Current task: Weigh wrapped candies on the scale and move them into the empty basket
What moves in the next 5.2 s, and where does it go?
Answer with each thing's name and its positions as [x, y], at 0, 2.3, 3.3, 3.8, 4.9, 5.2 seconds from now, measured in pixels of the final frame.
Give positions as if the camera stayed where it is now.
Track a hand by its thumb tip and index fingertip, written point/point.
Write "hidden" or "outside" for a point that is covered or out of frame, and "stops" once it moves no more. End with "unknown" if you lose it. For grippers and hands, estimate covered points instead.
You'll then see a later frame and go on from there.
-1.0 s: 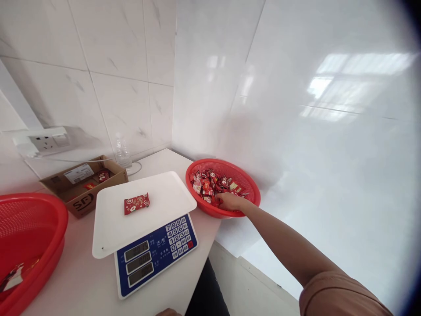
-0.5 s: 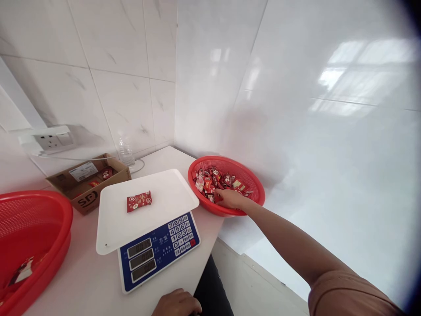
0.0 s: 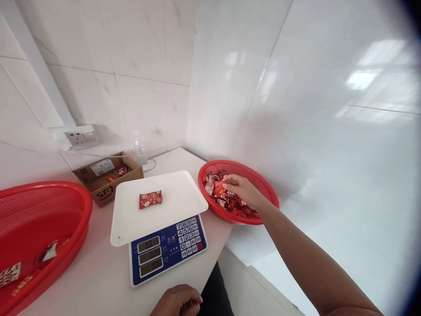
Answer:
small orange candy: [219, 188] [152, 216] stops
dark maroon candy packet: hidden hidden [172, 210] [166, 201] [166, 197] [166, 197]
dark red candy with white lettering patch: hidden hidden [156, 247] [157, 252] [186, 276] [182, 264]
bright red candy with round logo: hidden [231, 190] [146, 264] [145, 268] [171, 285] [155, 288]
left hand: [199, 306]/[203, 307] [198, 298]/[199, 286] [149, 258]/[158, 254] [151, 264]/[159, 260] [178, 288]/[181, 284] [161, 288]/[167, 274]
right hand: [223, 185]/[222, 184] [235, 184]/[233, 180] [173, 204]/[172, 199] [176, 198]/[172, 192] [180, 284]/[182, 290] [185, 260]/[182, 248]

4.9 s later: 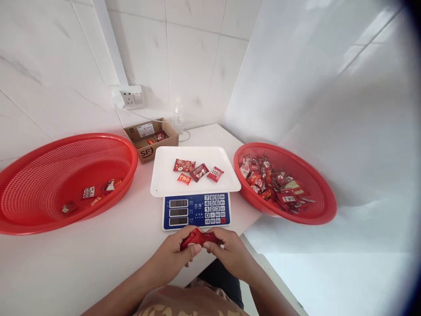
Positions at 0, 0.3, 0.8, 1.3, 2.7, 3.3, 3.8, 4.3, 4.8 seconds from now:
dark red candy with white lettering patch: [209, 237] [206, 226] [200, 181] [198, 176] [201, 180] stops
bright red candy with round logo: [195, 239] [182, 235] [176, 244] [179, 247] [199, 252] [202, 248] [217, 219] [250, 171] hidden
left hand: [202, 243]/[204, 241] [188, 237]/[192, 230] [184, 245]/[187, 242] [186, 249]/[190, 244] [197, 252]/[196, 255] [195, 247]/[200, 231] [196, 236]/[199, 219] [194, 244]/[196, 224] [189, 244]/[194, 226]
right hand: [203, 241]/[203, 246] [211, 224]/[208, 214] [209, 186]/[206, 170] [189, 183]/[190, 172] [201, 246]/[202, 254] [205, 244]/[203, 255] [223, 214]/[215, 222] [255, 172]/[253, 162] [259, 170]/[263, 154]

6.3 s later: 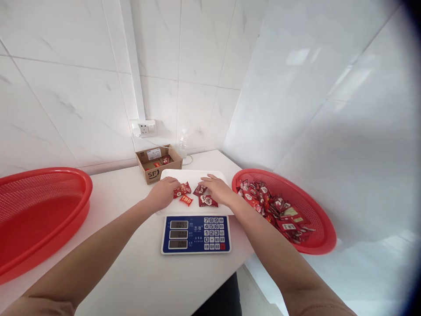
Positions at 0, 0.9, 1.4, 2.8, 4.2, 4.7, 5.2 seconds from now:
small orange candy: [186, 200] [186, 200] [186, 200] [186, 200] [185, 199] [192, 198] [192, 194]
left hand: [178, 189]/[181, 188] [195, 182]/[193, 186] [185, 188]/[187, 186] [178, 201]/[182, 195] [177, 193]/[183, 190] stops
right hand: [210, 189]/[198, 185] [204, 179]/[202, 183] [215, 182]/[209, 181] [212, 190]/[207, 188] [189, 205]/[184, 201] [195, 200]/[191, 198] [200, 196]/[189, 194]

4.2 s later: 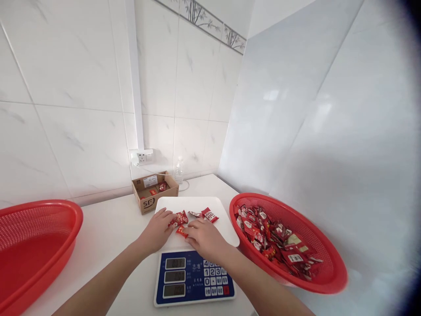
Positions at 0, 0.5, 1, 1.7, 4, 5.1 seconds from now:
small orange candy: [182, 231] [190, 229] [189, 224] [187, 231] stops
left hand: [174, 224]/[180, 221] [173, 225]/[178, 220] [174, 222]/[179, 219] [180, 217]/[181, 210] unknown
right hand: [186, 238]/[181, 233] [193, 231]/[188, 230] [198, 227]/[186, 224] [192, 221]/[189, 212] [264, 238]/[258, 227] [250, 211]/[242, 206]

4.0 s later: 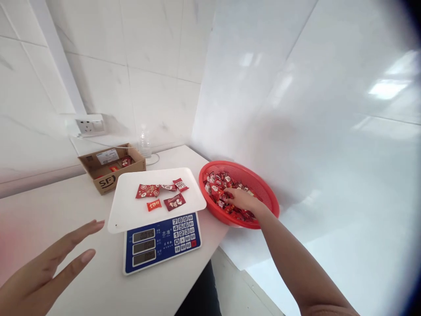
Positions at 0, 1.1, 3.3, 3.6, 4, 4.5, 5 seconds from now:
red patterned candy packet: [147, 190] [147, 190] [147, 190] [147, 190] [147, 190] [154, 192] [97, 197]
small orange candy: hidden [211, 179] [167, 197] stops
right hand: [226, 199]/[222, 190] [215, 178]/[209, 174] [206, 203]/[203, 193] stops

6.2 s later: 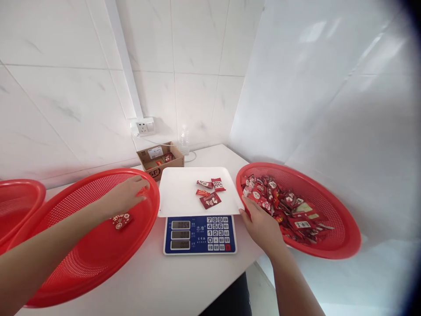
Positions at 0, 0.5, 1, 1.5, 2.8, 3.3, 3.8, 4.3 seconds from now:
dark red candy with white lettering patch: [210, 200] [210, 200] [210, 200] [210, 200] [210, 200] [213, 200] [153, 182] [136, 202]
small orange candy: [203, 193] [204, 195] [198, 195] [148, 192] hidden hidden hidden hidden
left hand: [148, 191]/[151, 192] [202, 195]/[204, 194] [197, 197]/[196, 192] [152, 195]/[154, 193] [158, 197]/[155, 200] [216, 204]/[214, 195] [158, 186]/[152, 191] [144, 253]/[156, 226]

